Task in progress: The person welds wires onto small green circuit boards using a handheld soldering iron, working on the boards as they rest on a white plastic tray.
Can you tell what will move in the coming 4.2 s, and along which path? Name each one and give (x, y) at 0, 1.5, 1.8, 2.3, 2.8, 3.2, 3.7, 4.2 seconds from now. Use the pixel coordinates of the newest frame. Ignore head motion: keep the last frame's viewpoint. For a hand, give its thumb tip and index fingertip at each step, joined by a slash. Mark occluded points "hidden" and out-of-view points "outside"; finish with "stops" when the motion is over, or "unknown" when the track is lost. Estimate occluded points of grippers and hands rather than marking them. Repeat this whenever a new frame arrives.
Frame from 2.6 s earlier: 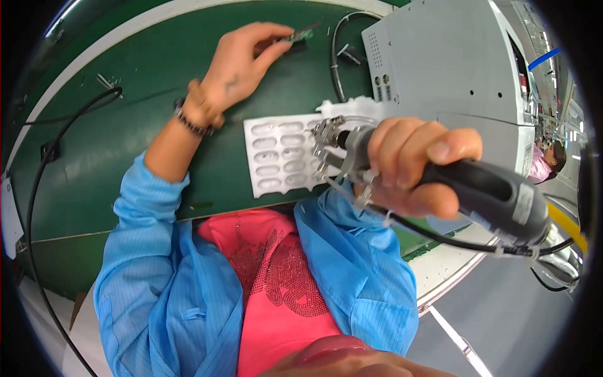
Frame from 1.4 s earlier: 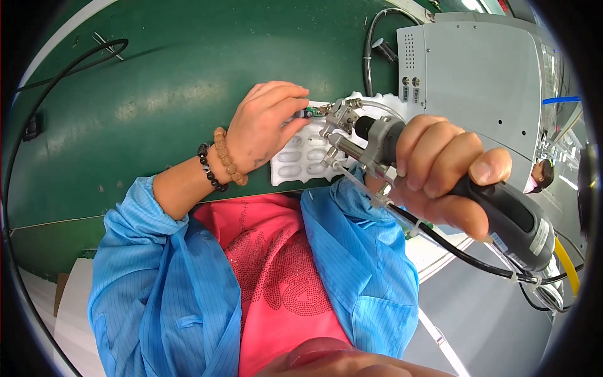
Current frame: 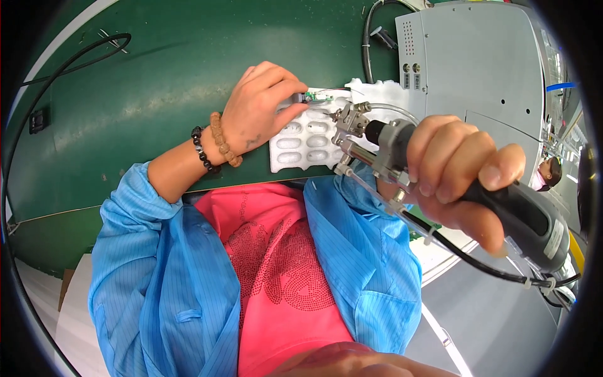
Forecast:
handheld soldering tool with dark grip: (452, 174) (403, 122) (428, 132) (471, 192) (490, 179) (486, 166) (474, 190) (457, 146)
small green circuit board assembly: (311, 98) (302, 100) (315, 100) (311, 54) hidden hidden hidden hidden
small green circuit board assembly: hidden hidden hidden outside outside outside (341, 83) (322, 91)
left hand: (298, 106)/(303, 90) (299, 110)/(300, 96) (305, 110)/(310, 94) (296, 60)/(294, 40) outside outside (302, 83)/(306, 69) (301, 104)/(308, 85)
right hand: (483, 275)/(493, 183) (478, 225)/(456, 116) (498, 227)/(483, 119) (488, 272)/(502, 208) (494, 253)/(495, 185) (494, 246)/(494, 179) (490, 265)/(506, 188) (490, 246)/(498, 151)

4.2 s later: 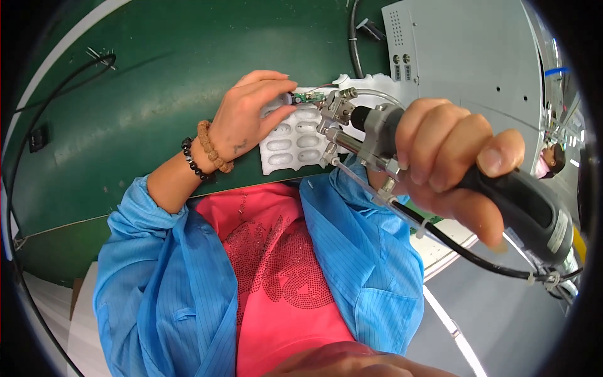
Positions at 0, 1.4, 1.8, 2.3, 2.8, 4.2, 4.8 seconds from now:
handheld soldering tool with dark grip: (450, 162) (464, 169) (479, 217) (489, 191) (492, 180) (454, 198) (412, 180)
small green circuit board assembly: (304, 98) (280, 99) (297, 48) hidden hidden hidden hidden
small green circuit board assembly: hidden hidden outside outside outside (279, 127) (277, 124)
left hand: (288, 110)/(294, 89) (282, 119)/(286, 97) (277, 66)/(274, 46) outside outside (260, 122)/(267, 107) (276, 127)/(282, 110)
right hand: (483, 272)/(498, 172) (513, 302)/(537, 183) (472, 291)/(500, 218) (478, 259)/(491, 178) (477, 262)/(492, 177) (503, 263)/(507, 179) (486, 305)/(487, 218)

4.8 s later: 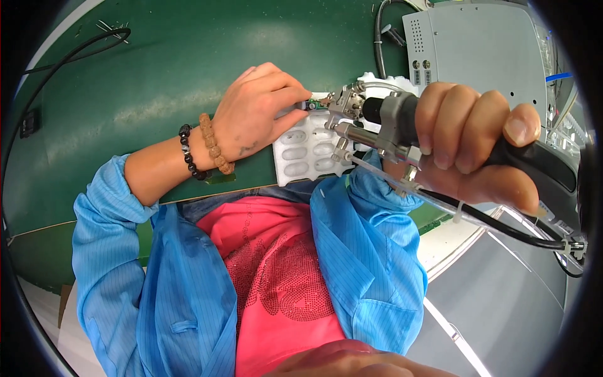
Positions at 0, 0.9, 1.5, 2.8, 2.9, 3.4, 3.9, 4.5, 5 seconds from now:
handheld soldering tool with dark grip: (462, 137) (476, 148) (505, 213) (530, 195) (526, 193) (513, 187) (505, 190) (495, 166) (492, 169)
small green circuit board assembly: (314, 104) (323, 110) (332, 108) hidden hidden hidden hidden hidden hidden
small green circuit board assembly: hidden hidden outside outside outside (434, 184) (376, 133) (347, 118) hidden
left hand: (298, 115)/(306, 97) (304, 118)/(313, 102) (307, 113)/(312, 93) outside outside (295, 107)/(308, 85) (309, 124)/(318, 105) (311, 126)/(321, 106) unknown
right hand: (525, 239)/(523, 144) (532, 239)/(527, 145) (524, 285)/(543, 230) (521, 246)/(523, 184) (523, 236)/(520, 174) (537, 218)/(531, 155) (521, 256)/(533, 163) (512, 247)/(522, 150) (524, 250)/(531, 162)

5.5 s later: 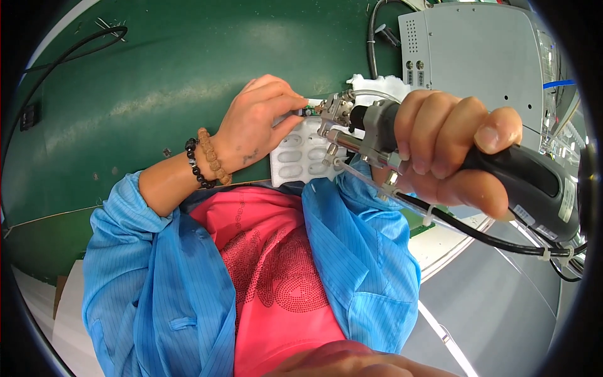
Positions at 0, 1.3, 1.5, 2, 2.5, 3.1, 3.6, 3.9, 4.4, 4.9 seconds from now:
handheld soldering tool with dark grip: (449, 151) (456, 147) (481, 181) (495, 204) (502, 172) (496, 165) (489, 184) (475, 170) (459, 153) (446, 145)
small green circuit board assembly: hidden (309, 112) (315, 116) outside hidden hidden hidden hidden hidden hidden
small green circuit board assembly: hidden hidden outside outside outside outside (331, 109) (315, 110) (313, 107) (309, 106)
right hand: (495, 242)/(493, 146) (469, 220)/(471, 124) (499, 248)/(507, 176) (496, 256)/(508, 203) (513, 240)/(510, 188) (504, 240)/(511, 176) (502, 249)/(518, 179) (504, 240)/(512, 165) (495, 234)/(497, 148) (467, 201)/(466, 118)

